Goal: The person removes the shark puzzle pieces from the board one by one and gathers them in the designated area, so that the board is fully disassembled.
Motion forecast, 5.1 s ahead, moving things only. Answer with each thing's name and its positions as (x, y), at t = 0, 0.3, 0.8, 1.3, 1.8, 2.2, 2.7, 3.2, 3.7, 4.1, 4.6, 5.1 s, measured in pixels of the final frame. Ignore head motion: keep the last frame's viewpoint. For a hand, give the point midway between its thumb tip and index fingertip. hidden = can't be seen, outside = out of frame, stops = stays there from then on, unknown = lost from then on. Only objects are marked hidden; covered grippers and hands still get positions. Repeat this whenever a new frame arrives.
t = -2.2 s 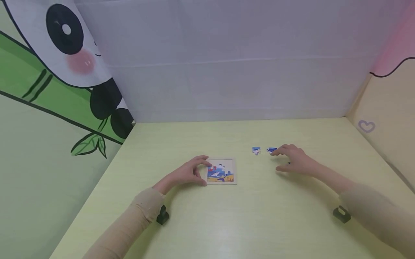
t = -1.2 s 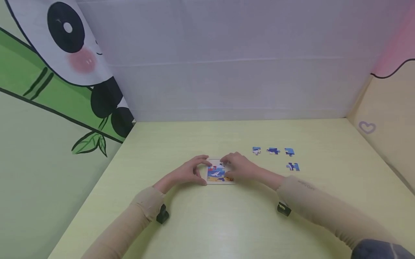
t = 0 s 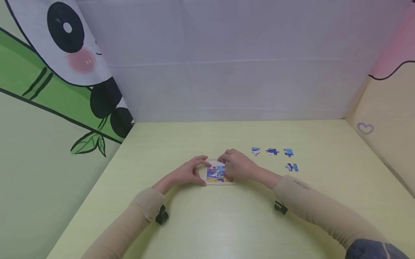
light blue and white puzzle piece: (220, 170) (228, 165) (250, 163) (268, 162) (274, 165) stops
right hand: (217, 166) (223, 163) (245, 160) (264, 159) (269, 163) (268, 165) (268, 165) (269, 165) (269, 166) (269, 166) (247, 156) (217, 161)

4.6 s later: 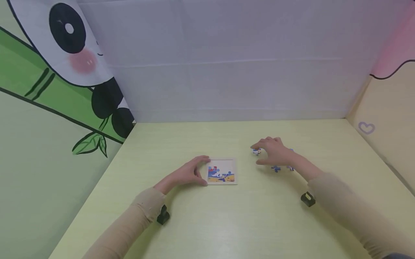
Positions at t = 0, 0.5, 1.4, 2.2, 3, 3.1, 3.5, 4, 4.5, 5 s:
blue and red puzzle piece: (213, 170) (213, 170) (213, 171) (214, 170) (227, 164) (230, 162) (243, 157) (251, 159) (257, 164) (260, 166)
right hand: (248, 155) (219, 161) (209, 171) (210, 170) (222, 163) (225, 161) (238, 157) (246, 160) (253, 164) (254, 166)

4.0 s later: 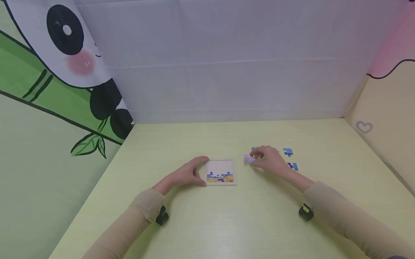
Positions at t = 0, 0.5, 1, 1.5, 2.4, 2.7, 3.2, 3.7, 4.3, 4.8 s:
blue and red puzzle piece: (250, 159) (256, 163) (258, 166) stops
right hand: (245, 160) (252, 164) (253, 166) (253, 166) (254, 166) (254, 166) (254, 166) (244, 156) (227, 162) (221, 176)

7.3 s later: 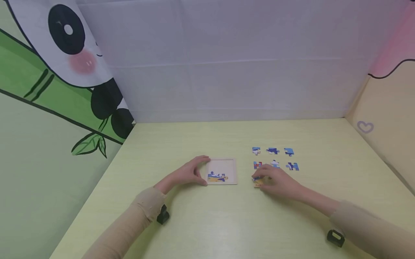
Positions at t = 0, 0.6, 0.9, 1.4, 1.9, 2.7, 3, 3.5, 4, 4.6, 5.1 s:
orange and blue corner puzzle piece: (257, 182) (288, 182) (293, 184) (296, 183) stops
right hand: (250, 183) (280, 183) (285, 183) (289, 183) (289, 184) (289, 184) (288, 184) (288, 184) (285, 179) (251, 163) (222, 167)

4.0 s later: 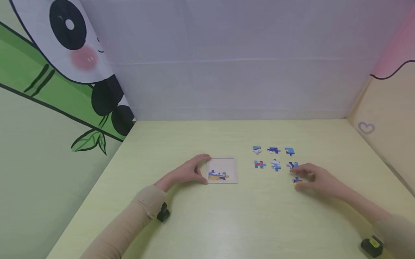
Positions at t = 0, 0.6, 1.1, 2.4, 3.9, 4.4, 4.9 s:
blue, white and yellow puzzle piece: (222, 176) (222, 176) (222, 176) (220, 176) (225, 182) (242, 184) (261, 184)
right hand: (286, 178) (252, 162) (222, 166) (214, 176) (219, 180) (237, 182) (256, 183)

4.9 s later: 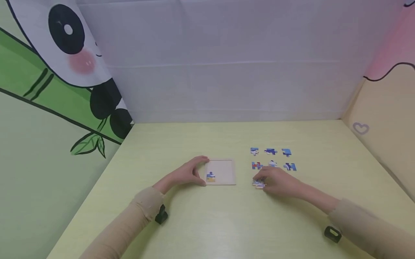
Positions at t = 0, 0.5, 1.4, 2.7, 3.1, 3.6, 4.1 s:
blue, white and yellow puzzle piece: (259, 184) (270, 185) (276, 184) (277, 184) hidden hidden hidden
right hand: (253, 183) (264, 184) (270, 184) (269, 184) (255, 176) (227, 172) (210, 174)

